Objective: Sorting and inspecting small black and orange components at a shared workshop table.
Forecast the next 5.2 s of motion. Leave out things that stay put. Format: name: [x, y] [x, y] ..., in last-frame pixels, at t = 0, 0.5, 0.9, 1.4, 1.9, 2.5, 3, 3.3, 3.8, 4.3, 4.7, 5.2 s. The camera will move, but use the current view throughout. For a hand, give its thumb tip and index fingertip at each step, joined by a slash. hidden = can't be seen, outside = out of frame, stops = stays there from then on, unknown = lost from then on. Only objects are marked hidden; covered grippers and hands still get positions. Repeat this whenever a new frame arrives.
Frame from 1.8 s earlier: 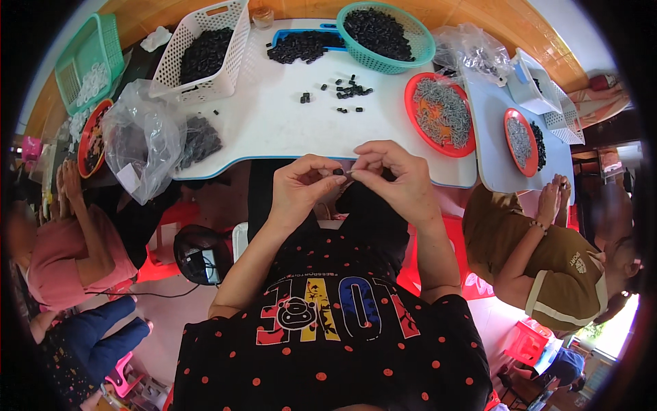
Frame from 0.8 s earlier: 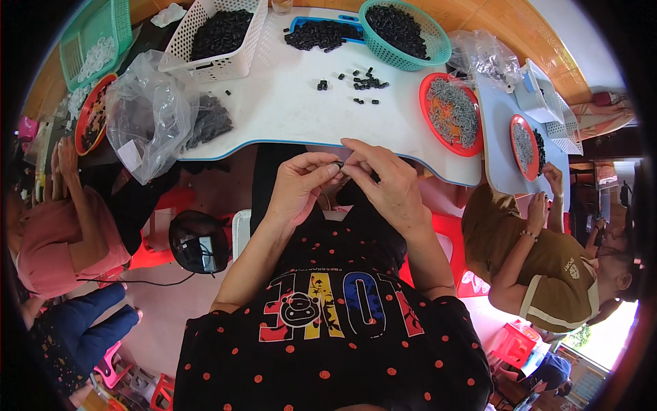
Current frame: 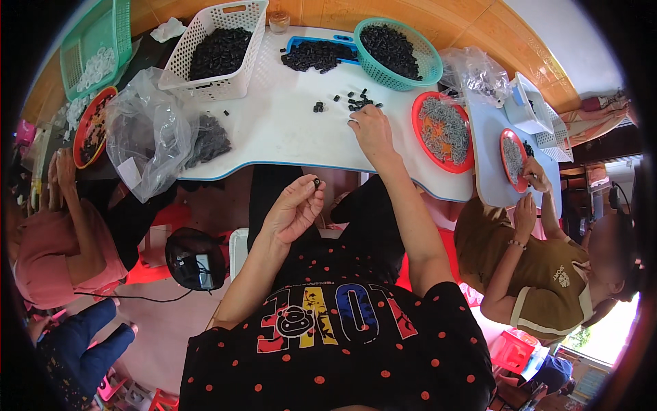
small black plastic cap: [317, 183] [306, 174] [306, 177] [306, 179] [302, 184] [273, 141] [251, 110] [240, 94] hidden hidden hidden hidden
small black plastic insert: [350, 119] [333, 144] [311, 177] [310, 180] [305, 184] hidden hidden hidden hidden hidden hidden hidden
left hand: [305, 196]/[310, 188] [295, 191]/[300, 182] [294, 194]/[296, 185] [296, 194]/[298, 183] [294, 199]/[297, 189] [298, 245]/[307, 214] [297, 228]/[307, 215] [224, 112]/[232, 108] [346, 127]/[347, 122] [360, 138]/[363, 134] [325, 221]/[330, 214] [329, 224]/[333, 217]
right hand: [350, 132]/[350, 127] [322, 180]/[316, 169] [313, 196]/[308, 182] [311, 198]/[308, 183] [310, 204]/[305, 190] [307, 253]/[296, 233] [308, 243]/[297, 222] [364, 220]/[363, 207] [380, 228]/[379, 218] [416, 211]/[416, 203] [435, 154]/[435, 150] [435, 152]/[434, 148]

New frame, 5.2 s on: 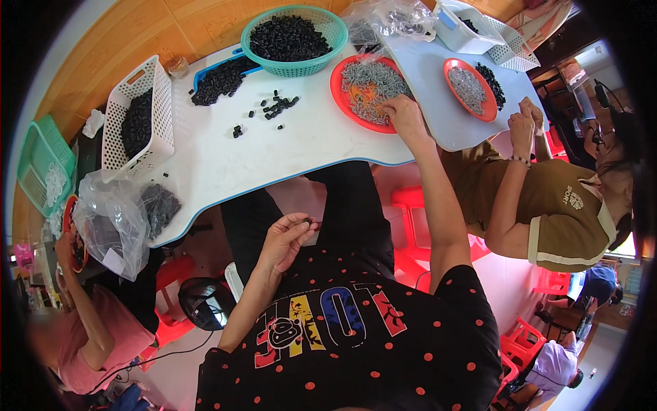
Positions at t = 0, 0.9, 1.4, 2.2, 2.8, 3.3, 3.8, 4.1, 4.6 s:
small black plastic cap: [308, 221] [301, 217] [301, 219] [301, 219] [299, 215] [290, 204] [285, 205] [280, 203] [264, 206]
small metal spring: hidden hidden hidden [381, 101] [375, 102] [288, 199] [285, 204] hidden hidden
left hand: [301, 235]/[302, 228] [294, 232]/[295, 224] [294, 234]/[296, 226] [294, 234]/[296, 227] [290, 229]/[293, 222] [282, 222]/[281, 211] [279, 222]/[278, 214] [275, 222]/[274, 213] [260, 223]/[259, 215]
right hand: [382, 119]/[380, 116] [383, 120]/[379, 118] [384, 120]/[381, 117] [382, 114]/[383, 113] [375, 116]/[371, 116] [290, 210]/[289, 204] [289, 215]/[289, 208] [286, 225]/[280, 212] [295, 138]/[297, 131]

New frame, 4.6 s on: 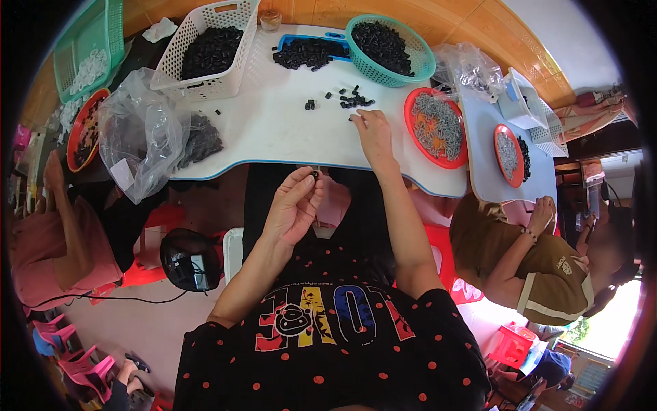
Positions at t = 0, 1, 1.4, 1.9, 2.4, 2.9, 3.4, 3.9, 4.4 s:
small black plastic cap: [314, 175] [315, 173] [305, 181] [312, 197] [315, 184] hidden hidden hidden hidden
small black plastic insert: [351, 118] [318, 172] [307, 183] [314, 197] [317, 185] hidden hidden hidden hidden
left hand: [304, 189]/[305, 181] [303, 192]/[304, 181] [297, 199]/[298, 186] [304, 205]/[304, 192] [306, 199]/[308, 188] [219, 97]/[221, 90] [343, 133]/[350, 109] [320, 112]/[323, 107] [313, 99]/[315, 95]
right hand: [352, 128]/[354, 123] [320, 190]/[320, 181] [308, 206]/[310, 196] [312, 217]/[302, 195] [313, 206]/[307, 189] [362, 215]/[361, 205] [362, 218]/[362, 212] stops

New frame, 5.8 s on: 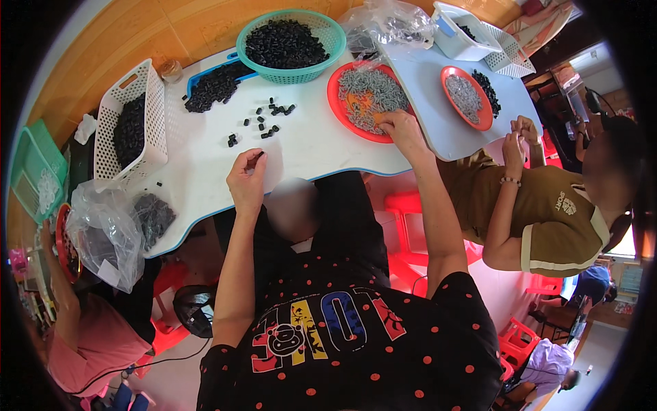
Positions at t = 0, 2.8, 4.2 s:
small black plastic cap: [261, 154] [265, 150] [277, 205]
left hand: [260, 167]/[257, 161] [265, 165]/[262, 159] [273, 223]/[271, 212]
right hand: [382, 129]/[382, 125] [376, 120]/[375, 114] [288, 217]/[282, 208]

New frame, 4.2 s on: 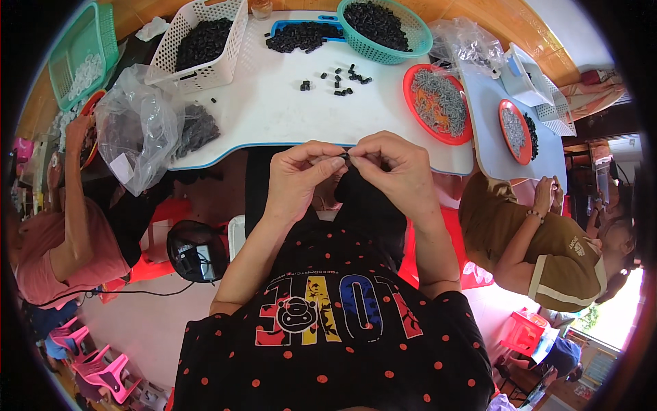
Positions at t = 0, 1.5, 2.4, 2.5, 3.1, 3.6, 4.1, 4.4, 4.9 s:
small black plastic cap: [344, 156] [298, 162] [321, 165] [321, 166] hidden hidden [318, 186] [314, 195] [315, 189]
small black plastic insert: hidden [361, 98] [324, 165] [323, 167] hidden hidden hidden hidden hidden
left hand: [333, 174]/[335, 161] [288, 177]/[293, 167] [311, 184]/[312, 171] [311, 183]/[312, 170] [311, 199]/[314, 177] [309, 203]/[312, 185] [304, 199]/[302, 193] [302, 210]/[301, 204] [307, 219]/[308, 204]
right hand: [353, 172]/[349, 161] [362, 114]/[360, 109] [328, 181]/[323, 169] [325, 184]/[322, 173] [319, 211]/[308, 190] [316, 212]/[307, 195] [317, 202]/[321, 199] [313, 218]/[314, 205] [313, 230]/[305, 211]

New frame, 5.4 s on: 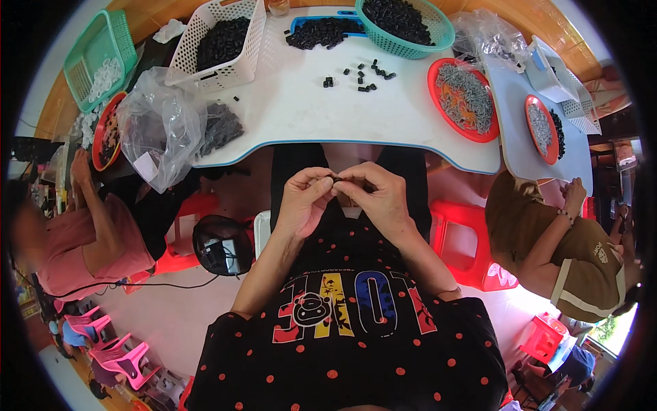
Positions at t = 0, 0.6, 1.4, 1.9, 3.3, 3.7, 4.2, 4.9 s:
small black plastic cap: [335, 179] [332, 181] [338, 188] hidden [343, 187] [344, 191] [345, 191] [352, 185]
small black plastic insert: [338, 180] [344, 181] hidden hidden [344, 189] [345, 194] [346, 194] [353, 186]
left hand: [323, 191]/[324, 182] [319, 192]/[325, 187] [325, 198]/[329, 192] [334, 219]/[339, 202] [332, 202]/[336, 193] [333, 205]/[336, 197] [335, 204]/[338, 197] [341, 193]/[351, 187]
right hand: [336, 198]/[338, 187] [343, 198]/[344, 186] [340, 206]/[340, 192] [340, 232]/[331, 213] [341, 208]/[339, 187] [342, 210]/[340, 192] [344, 210]/[342, 193] [343, 208]/[343, 185]

